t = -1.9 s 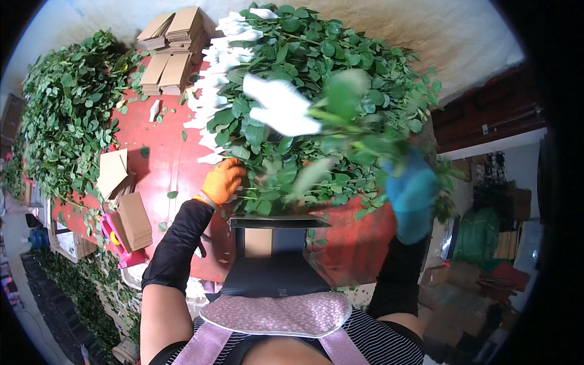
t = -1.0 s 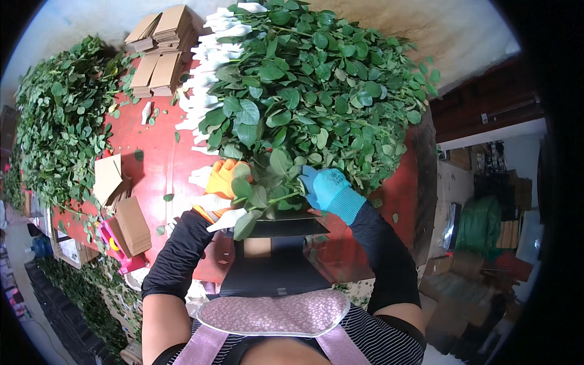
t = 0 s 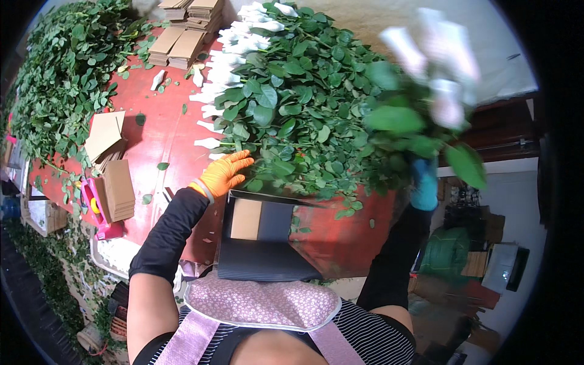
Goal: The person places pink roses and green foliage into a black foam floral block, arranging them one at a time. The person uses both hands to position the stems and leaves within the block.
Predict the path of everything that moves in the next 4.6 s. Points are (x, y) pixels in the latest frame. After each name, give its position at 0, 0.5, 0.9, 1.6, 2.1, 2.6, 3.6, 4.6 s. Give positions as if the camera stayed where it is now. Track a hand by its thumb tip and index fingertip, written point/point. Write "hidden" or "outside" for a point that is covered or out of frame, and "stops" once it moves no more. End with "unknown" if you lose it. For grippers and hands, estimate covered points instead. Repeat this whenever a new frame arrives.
bunch of pink roses with leafy stems: (422, 114) (312, 122) (325, 153) (283, 226) (287, 225) stops
left hand: (242, 178)/(252, 160) (225, 148)/(226, 143) (238, 181)/(245, 165) (212, 212)/(214, 211) (229, 225)/(232, 220) (246, 229)/(255, 216) (237, 240)/(243, 230) (237, 234)/(257, 229)
right hand: (415, 153)/(416, 145) (350, 160)/(353, 144) (356, 172)/(359, 163) (309, 242)/(310, 236) (309, 234)/(315, 228) (304, 237)/(317, 236) (312, 230)/(318, 224) (308, 239)/(312, 234)

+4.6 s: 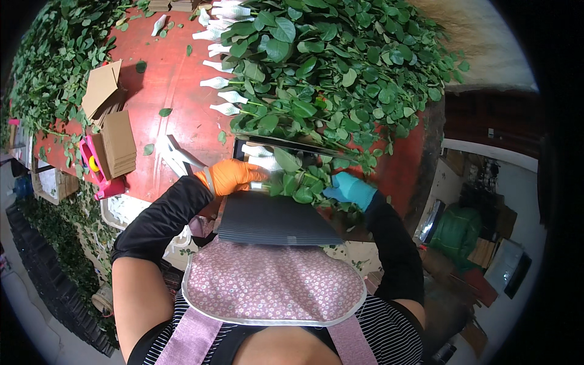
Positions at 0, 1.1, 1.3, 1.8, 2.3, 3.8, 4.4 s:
bunch of pink roses with leafy stems: (303, 178) (301, 174) (301, 177) (310, 180) (337, 191) (299, 175) (308, 183)
left hand: (246, 184)/(267, 179) (249, 184)/(263, 179) (244, 184)/(260, 178) (249, 184)/(266, 180) (250, 187)/(262, 181) (252, 176)/(265, 162) (251, 177)/(263, 167)
right hand: (324, 193)/(328, 187) (325, 177)/(330, 171) (321, 183)/(330, 177) (343, 191)/(348, 185) (372, 206)/(373, 195) (318, 175)/(313, 156) (300, 99)/(297, 89)

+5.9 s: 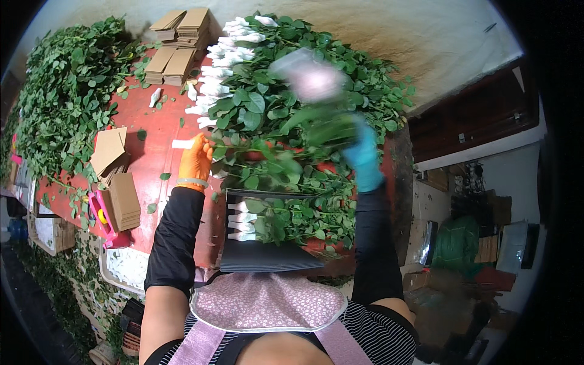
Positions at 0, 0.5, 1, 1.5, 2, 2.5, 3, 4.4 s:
pink rose with leafy stem: (328, 123) (461, 162) (287, 206) (285, 209) (276, 214) (273, 215) (270, 218) (278, 208)
white mesh bud sleeve: (312, 78) (511, 112) (248, 203) (247, 205) (204, 199) hidden hidden hidden
white mesh bud sleeve: hidden hidden hidden hidden hidden (227, 208) (214, 216) hidden
left hand: (199, 137)/(201, 135) (219, 145)/(218, 146) (232, 223)/(236, 212) (236, 201)/(237, 202) (197, 201)/(200, 204) (215, 205)/(216, 206) (205, 218)/(204, 215) (192, 243)/(191, 242)
right hand: (334, 141)/(335, 120) (468, 198)/(467, 176) (304, 221)/(304, 199) (303, 223)/(298, 200) (268, 215)/(268, 207) (268, 215)/(266, 202) (268, 216)/(265, 203) (274, 233)/(267, 225)

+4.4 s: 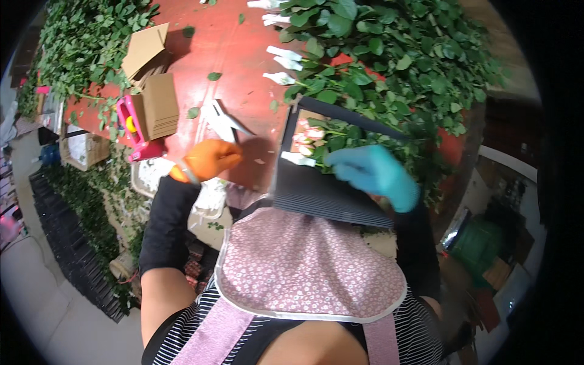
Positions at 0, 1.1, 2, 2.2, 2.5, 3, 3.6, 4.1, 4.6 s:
bunch of pink roses with leafy stems: (347, 146) (354, 154) (358, 152) (360, 150) (358, 148) (359, 151) (356, 155) (348, 161) (342, 162)
white mesh bud sleeve: (298, 159) (200, 183) hidden hidden hidden hidden hidden hidden hidden
left hand: (237, 158)/(236, 156) (189, 191)/(182, 191) (284, 170)/(304, 167) (289, 162)/(312, 161) (292, 162)/(312, 162) (291, 162)/(309, 160) (295, 157)/(310, 151) (291, 154)/(304, 151) (289, 145)/(305, 138)
right hand: (343, 168)/(335, 156) (325, 168)/(323, 165) (320, 162)/(323, 153) (321, 164)/(326, 154) (324, 154)/(325, 140) (323, 150)/(327, 143) (330, 146)/(334, 132) (323, 159)/(322, 153) (319, 142)/(320, 136)

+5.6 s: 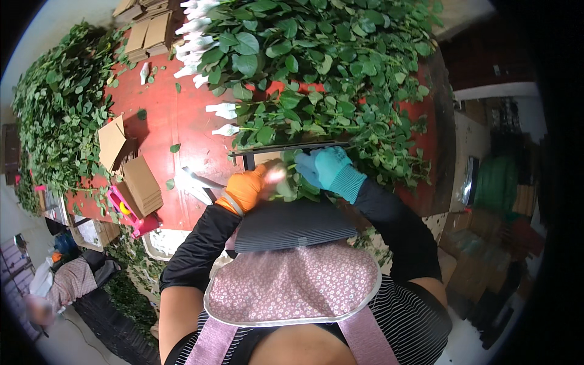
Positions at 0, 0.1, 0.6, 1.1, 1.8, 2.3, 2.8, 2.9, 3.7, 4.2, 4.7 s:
bunch of pink roses with leafy stems: (306, 178) (301, 177) (304, 177) (302, 177) (289, 176) (274, 183) (281, 176) (280, 174) (287, 175) (297, 177) (331, 182)
left hand: (267, 186)/(271, 170) (264, 187)/(266, 174) (260, 179)/(264, 172) (257, 173)/(263, 171) (236, 175)/(243, 173) (253, 190)/(262, 181) (269, 188)/(274, 177) (268, 186)/(272, 175) (232, 188)/(244, 178) (239, 179)/(251, 170) (254, 168)/(264, 155)
right hand: (302, 170)/(306, 163) (294, 161)/(300, 155) (287, 158)/(291, 152) (285, 169)/(273, 152) (281, 170)/(272, 151) (286, 167)/(278, 150) (285, 167)/(286, 152) (283, 167)/(286, 154) (282, 168)/(274, 148) (279, 175)/(271, 159) (309, 170)/(307, 155)

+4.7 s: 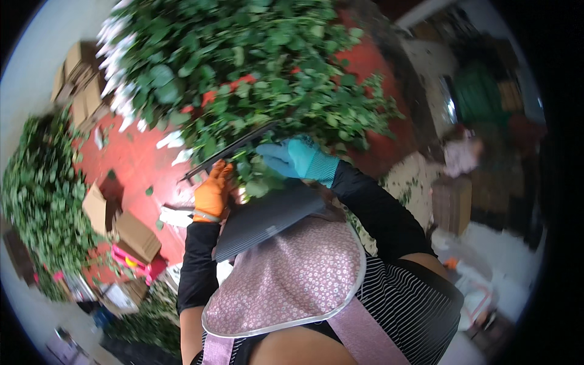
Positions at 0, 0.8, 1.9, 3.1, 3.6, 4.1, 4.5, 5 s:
bunch of pink roses with leafy stems: (278, 169) hidden hidden hidden (358, 233) hidden hidden hidden
black corrugated sheet: hidden hidden (282, 162) (427, 218) (444, 264) (194, 284) (204, 88) (236, 122)
left hand: (226, 181)/(230, 166) (269, 245)/(266, 228) (270, 172)/(271, 155) (379, 267)/(395, 258) (382, 300)/(388, 279) (236, 276)/(246, 247) (234, 184)/(241, 175) (245, 188)/(236, 195)
right hand: (272, 162)/(263, 149) (345, 214)/(343, 208) (355, 246)/(354, 241) (451, 227)/(458, 212) (471, 243)/(470, 243) unknown

